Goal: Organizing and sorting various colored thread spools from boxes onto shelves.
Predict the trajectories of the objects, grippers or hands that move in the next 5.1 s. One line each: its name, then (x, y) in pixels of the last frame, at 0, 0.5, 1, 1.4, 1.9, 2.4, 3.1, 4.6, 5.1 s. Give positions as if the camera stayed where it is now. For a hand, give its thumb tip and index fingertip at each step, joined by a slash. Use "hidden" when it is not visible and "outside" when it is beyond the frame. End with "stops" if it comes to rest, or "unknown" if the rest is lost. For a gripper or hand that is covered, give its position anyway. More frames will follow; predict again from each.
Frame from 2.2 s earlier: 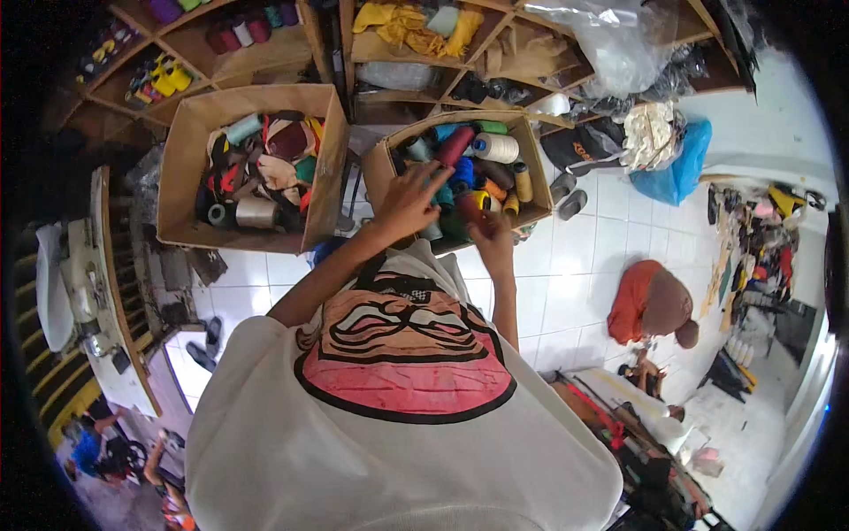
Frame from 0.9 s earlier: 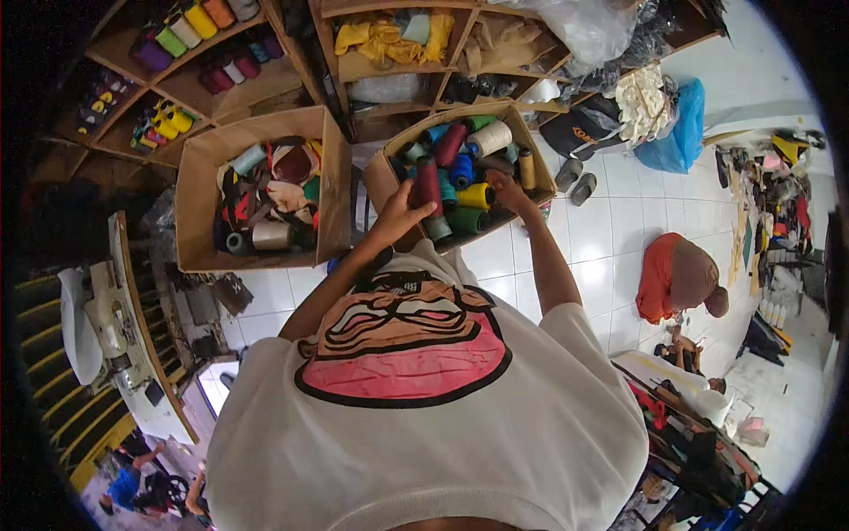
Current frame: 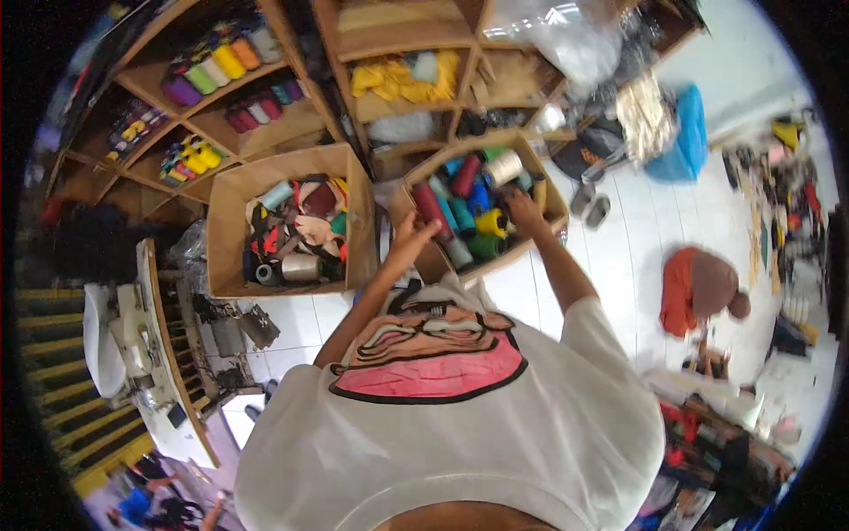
maroon thread spool: (430, 210) (424, 230) (397, 227) (369, 225) (301, 257) (241, 252) (231, 196) (274, 227) (272, 233)
orange thread spool: hidden (520, 191) (372, 193) (336, 192) (254, 226) (206, 213) (247, 131) (297, 107) (286, 102)
left hand: (438, 218)/(432, 206) (425, 239)/(424, 218) (399, 244)/(398, 207) (365, 239)/(365, 204) (299, 275)/(300, 237) (228, 265)/(246, 224) (225, 206)/(232, 176) (276, 234)/(273, 217) (270, 237)/(274, 224)
right hand: (510, 208)/(502, 193) (533, 183)/(541, 178) (398, 278)/(376, 239) (346, 495)/(353, 500) (242, 313)/(244, 297) (239, 224)/(236, 203) (265, 129)/(273, 121) (305, 108)/(307, 102) (305, 130)/(310, 115)

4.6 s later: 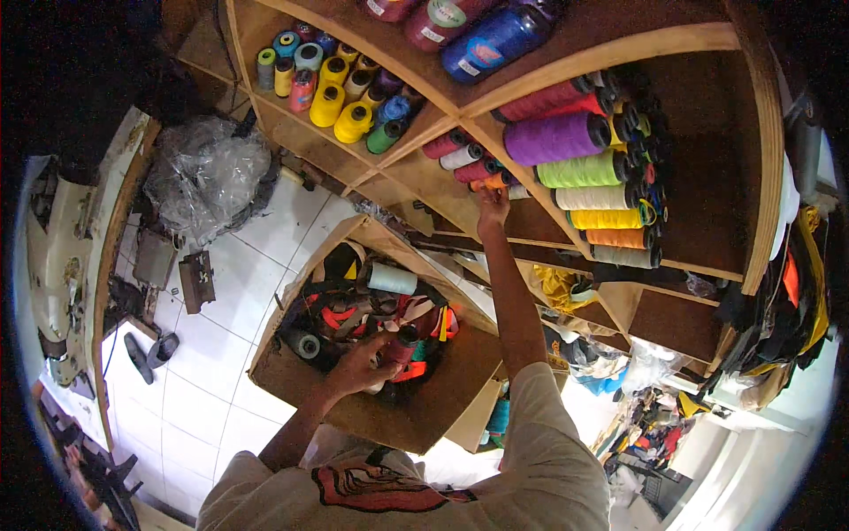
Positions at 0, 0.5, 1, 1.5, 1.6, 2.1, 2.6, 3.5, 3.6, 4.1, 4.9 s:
maroon thread spool: (397, 350) (396, 369) (420, 403) (416, 428) (413, 438) (419, 416) (468, 364) (496, 186) (485, 179) (493, 180) (516, 204)
left hand: (399, 367)/(399, 332) (395, 372)/(395, 342) (416, 398)/(417, 354) (416, 432)/(418, 402) (410, 436)/(413, 405) (388, 403)/(385, 365) (388, 370)/(393, 331) (397, 346)/(408, 332) (397, 337)/(406, 323) (382, 343)/(396, 330) (476, 445)/(470, 433)
right hand: (486, 181)/(492, 176) (472, 218)/(485, 202) (512, 353)/(514, 328) (393, 401)/(406, 375) (390, 411)/(402, 384) (391, 420)/(406, 387) (431, 359)/(444, 334) (483, 184)/(492, 192) (471, 177)/(484, 181) (481, 179)/(485, 176) (471, 403)/(489, 390)

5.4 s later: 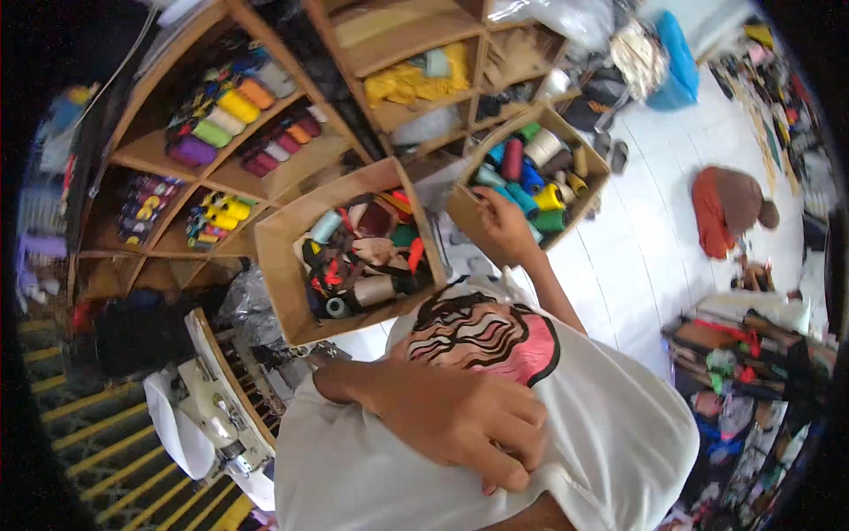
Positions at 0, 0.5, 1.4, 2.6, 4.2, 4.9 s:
maroon thread spool: (512, 158) (512, 158) (512, 158) (512, 158) (507, 157) (466, 200)
teal thread spool: (506, 204) (506, 204) (488, 200) (575, 175) stops
left hand: (493, 490)/(505, 480) (499, 177)/(497, 175) (509, 202)/(489, 194) (492, 177)/(479, 177) (502, 170)/(480, 166) (450, 216)/(452, 220)
right hand: (483, 207)/(477, 186) (535, 220)/(528, 206) (537, 216)/(544, 197) (537, 209)/(546, 198) (533, 208)/(545, 202) (550, 206)/(553, 196)

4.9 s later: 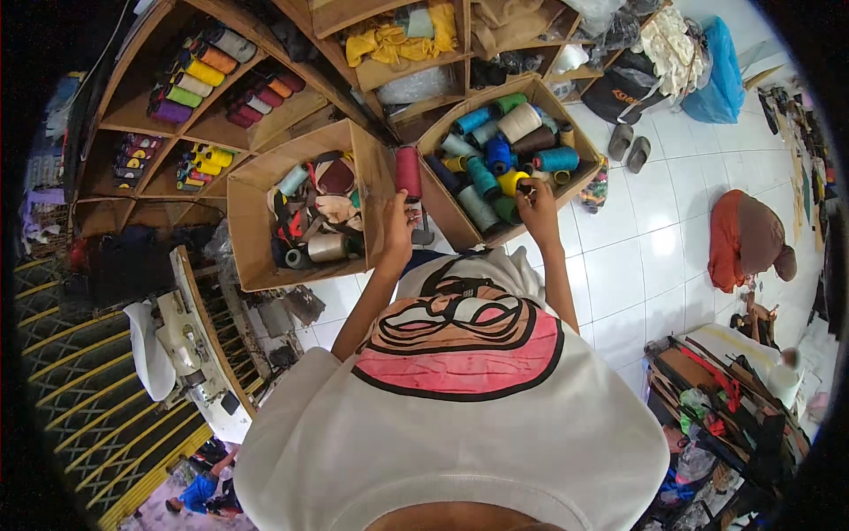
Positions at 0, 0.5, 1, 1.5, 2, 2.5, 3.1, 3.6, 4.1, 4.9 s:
maroon thread spool: (407, 173) (521, 182) (513, 176) (288, 143) (302, 72) (327, 76) (314, 78) (305, 75) (305, 75) hidden
left hand: (402, 187)/(408, 191) (484, 180)/(481, 163) (452, 147)/(444, 129) (390, 210)/(389, 198) (311, 229)/(312, 217) (298, 224)/(299, 212) (298, 227)/(301, 217) (289, 236)/(287, 224) (218, 420)/(220, 447) (254, 261)/(262, 236)
right hand: (519, 190)/(526, 180) (542, 169)/(541, 161) (542, 174)/(541, 158) (315, 133)/(303, 108) (306, 58)/(298, 53) (332, 59)/(313, 49) (324, 66)/(312, 56) (300, 134)/(293, 113) (410, 164)/(407, 143) (518, 197)/(525, 183)

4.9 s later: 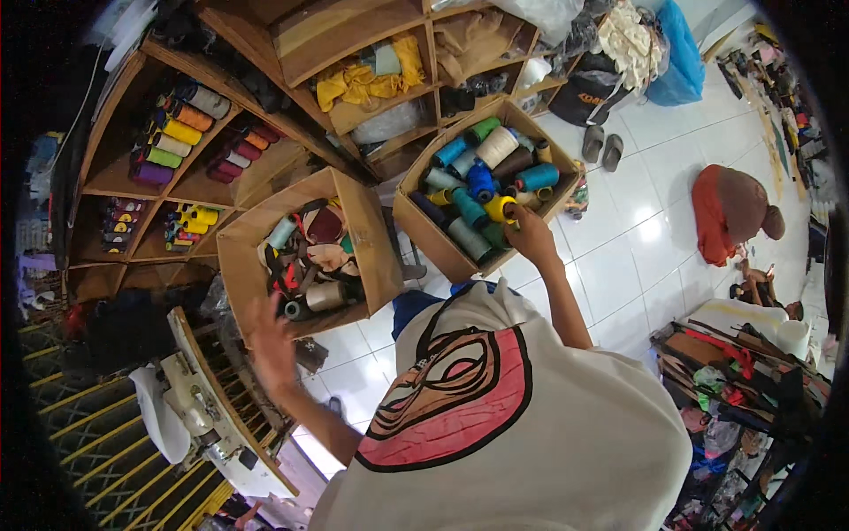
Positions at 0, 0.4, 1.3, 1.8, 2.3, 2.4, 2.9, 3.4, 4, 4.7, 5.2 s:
teal thread spool: (537, 177) (537, 177) (537, 177) (537, 177) (537, 177) (537, 177) (537, 177) (537, 177) (530, 181) (460, 196) (274, 243)
yellow thread spool: (500, 208) (495, 205) (500, 194) (488, 206) (488, 206) (488, 206) (487, 199) (493, 191) stops
navy thread spool: (428, 208) (428, 208) (428, 208) (466, 240) (453, 231) (451, 222) (455, 185) (441, 187) (435, 192) stops
left hand: (256, 320)/(260, 294) (458, 187)/(447, 172) (443, 200)/(435, 175) (491, 252)/(474, 221) (487, 225)/(475, 214) (462, 212)/(459, 197) (485, 221)/(456, 200) (467, 235)/(460, 221) (495, 234)/(496, 224) (456, 203)/(449, 188) (293, 270)/(283, 252)
right hand: (505, 220)/(509, 205) (487, 232)/(501, 196) (507, 204)/(507, 185) (471, 175)/(462, 159) (463, 199)/(457, 182) (470, 181)/(469, 167) (491, 210)/(488, 186) (491, 150)/(500, 114) (533, 179)/(525, 156) (475, 162)/(471, 152) (300, 248)/(294, 225)

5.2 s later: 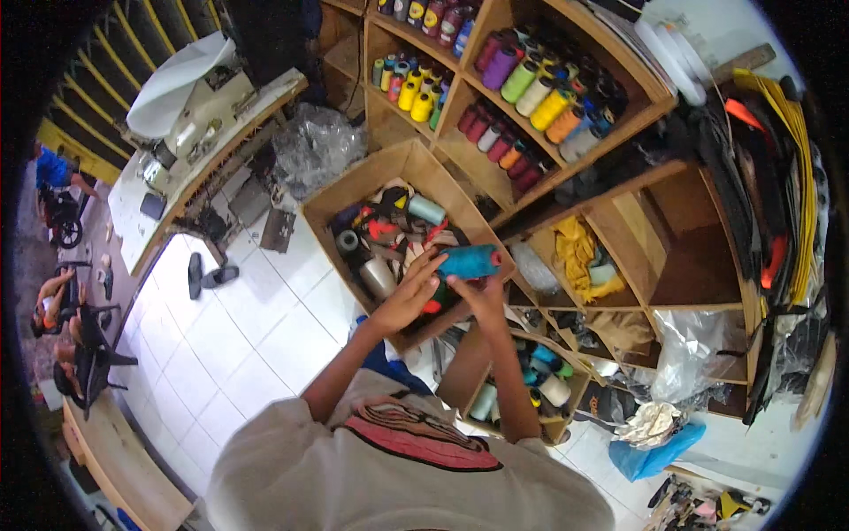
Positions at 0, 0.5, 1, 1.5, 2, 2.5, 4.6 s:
teal thread spool: (468, 262) (456, 136) (478, 141) (462, 128) stops
teal thread spool: (522, 391) (522, 391) (522, 391) (522, 391) (522, 391) (522, 376) (476, 148)
left hand: (438, 279)/(445, 255) (356, 243)/(366, 234) (355, 253)/(367, 244) (387, 282)/(397, 276) (466, 352)/(471, 351) (479, 375)/(483, 374) (377, 285)/(384, 260)
right hand: (453, 273)/(467, 253) (443, 141)/(464, 140) (474, 149)/(477, 149) (503, 197)/(511, 182) (575, 383)/(582, 380) (512, 362)/(531, 356) (478, 159)/(476, 156)

